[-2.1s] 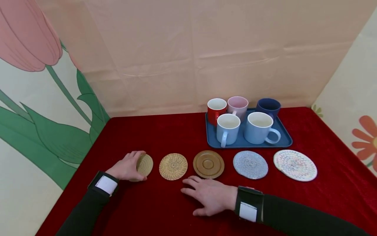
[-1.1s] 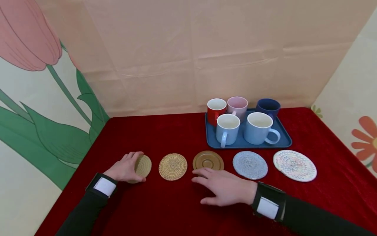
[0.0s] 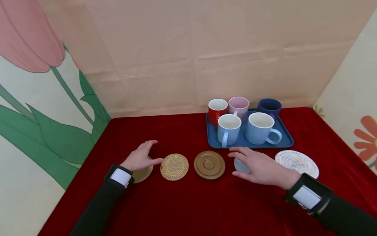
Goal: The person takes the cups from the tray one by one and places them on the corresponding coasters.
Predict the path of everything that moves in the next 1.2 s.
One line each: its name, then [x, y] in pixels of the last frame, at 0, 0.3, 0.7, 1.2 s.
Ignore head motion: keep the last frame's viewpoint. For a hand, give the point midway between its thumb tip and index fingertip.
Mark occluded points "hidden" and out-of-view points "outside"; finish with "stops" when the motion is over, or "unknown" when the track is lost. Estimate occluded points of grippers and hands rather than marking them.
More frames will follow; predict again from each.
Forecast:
left hand: [170, 150] [183, 144] [203, 140] [206, 138]
right hand: [241, 165] [248, 155] [246, 135] [242, 125]

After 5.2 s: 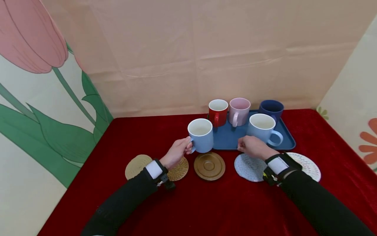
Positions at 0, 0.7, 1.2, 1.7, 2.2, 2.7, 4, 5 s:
small light blue mug: [201, 135] [156, 144] [138, 151] [133, 157] stops
left hand: [199, 142] [156, 154] [139, 162] [136, 169] [135, 171] [136, 171] [138, 172] [194, 140]

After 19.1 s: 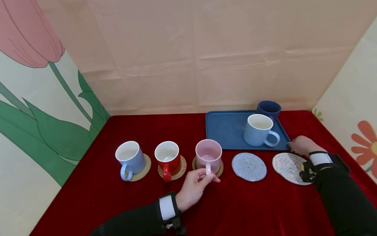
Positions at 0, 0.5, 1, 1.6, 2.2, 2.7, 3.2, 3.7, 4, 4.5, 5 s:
large light blue mug: [258, 130] [258, 130] [258, 130] [258, 130] [256, 131] [256, 131] [256, 131] [257, 131] [258, 135] [254, 152] [252, 157]

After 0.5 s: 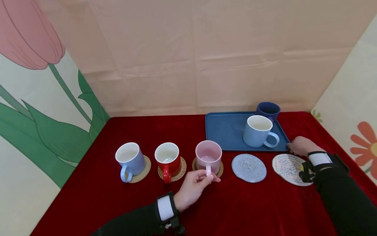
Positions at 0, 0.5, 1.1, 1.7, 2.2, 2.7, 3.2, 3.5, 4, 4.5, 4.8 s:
large light blue mug: [257, 131] [257, 131] [258, 131] [256, 132] [255, 132] [255, 132] [257, 132] [258, 136] [254, 153] [252, 158] [253, 158]
left hand: [226, 177] [212, 178] [213, 187] [247, 203] [250, 193] [252, 196] [253, 197] unknown

